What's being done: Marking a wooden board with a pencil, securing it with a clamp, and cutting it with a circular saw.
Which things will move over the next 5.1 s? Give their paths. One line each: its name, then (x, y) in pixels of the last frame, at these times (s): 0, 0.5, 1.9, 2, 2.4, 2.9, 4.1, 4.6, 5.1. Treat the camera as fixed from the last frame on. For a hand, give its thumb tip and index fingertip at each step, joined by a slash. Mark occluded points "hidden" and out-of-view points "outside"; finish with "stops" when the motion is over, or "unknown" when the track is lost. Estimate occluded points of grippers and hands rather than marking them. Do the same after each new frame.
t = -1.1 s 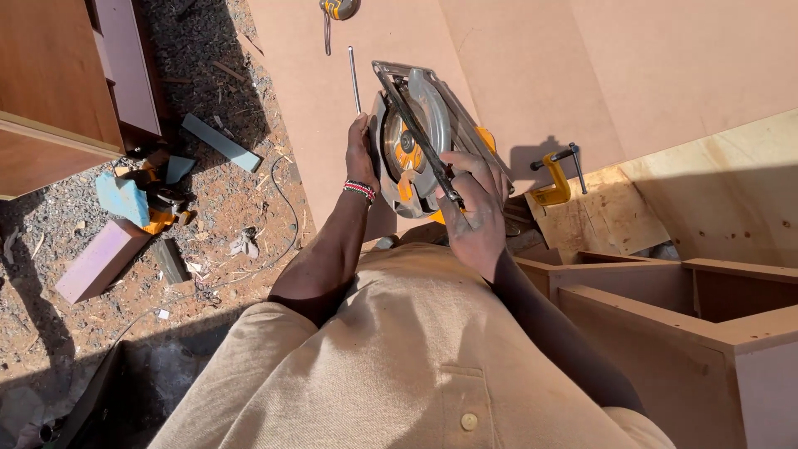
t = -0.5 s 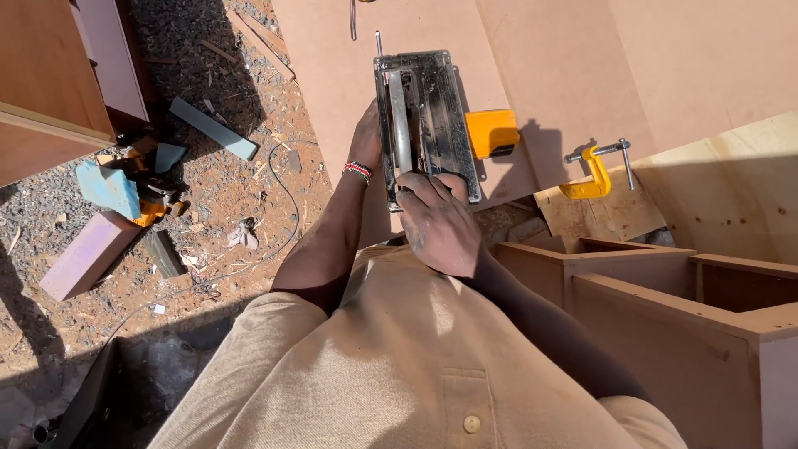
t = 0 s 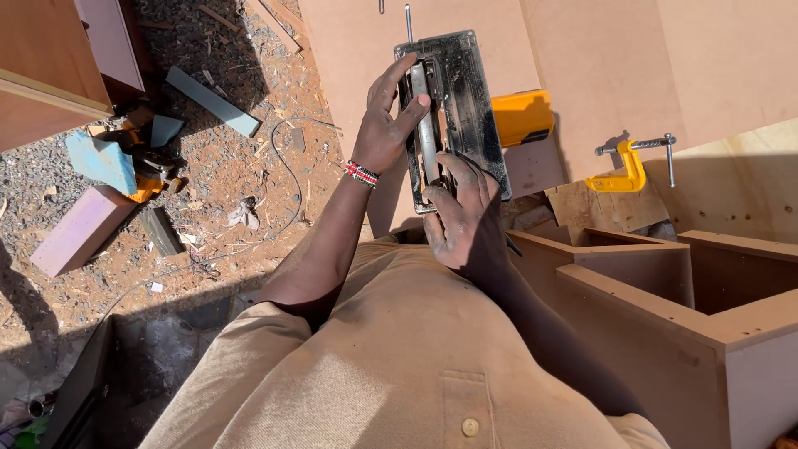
left hand: (425, 99)/(415, 57) (444, 194)/(444, 155) (450, 205)/(442, 186) (449, 207)/(444, 183) (435, 189)/(421, 133) (467, 192)/(457, 148) (438, 203)/(424, 142) (400, 164)/(395, 135) (407, 165)/(396, 134)
right hand: (437, 210)/(429, 194) (431, 201)/(455, 155) (438, 211)/(436, 154) (441, 213)/(437, 156) (441, 208)/(441, 159) (464, 191)/(465, 182) (450, 208)/(478, 168) (483, 196)/(493, 162) (510, 201)/(521, 164)

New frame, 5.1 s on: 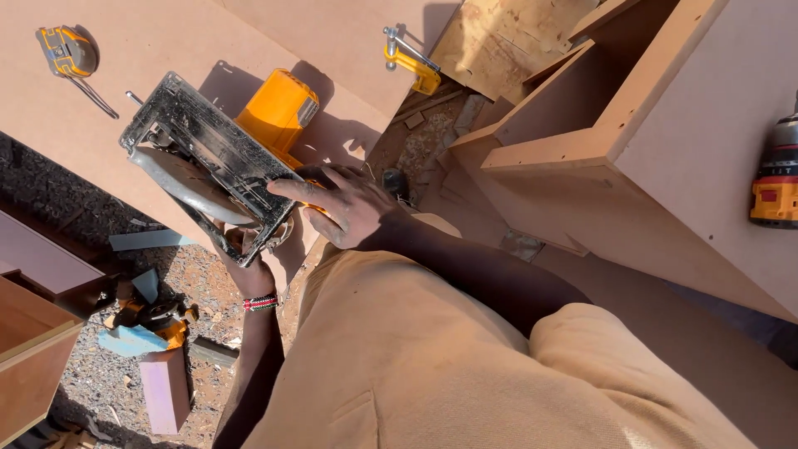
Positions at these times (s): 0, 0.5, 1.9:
yellow and grey circular saw: (222, 160) (220, 173) (278, 127)
left hand: (246, 227)/(217, 210) (236, 218)/(255, 206) (257, 173)/(272, 166)
right hand: (313, 211)/(276, 188) (321, 203)/(274, 193) (387, 177)/(366, 190)

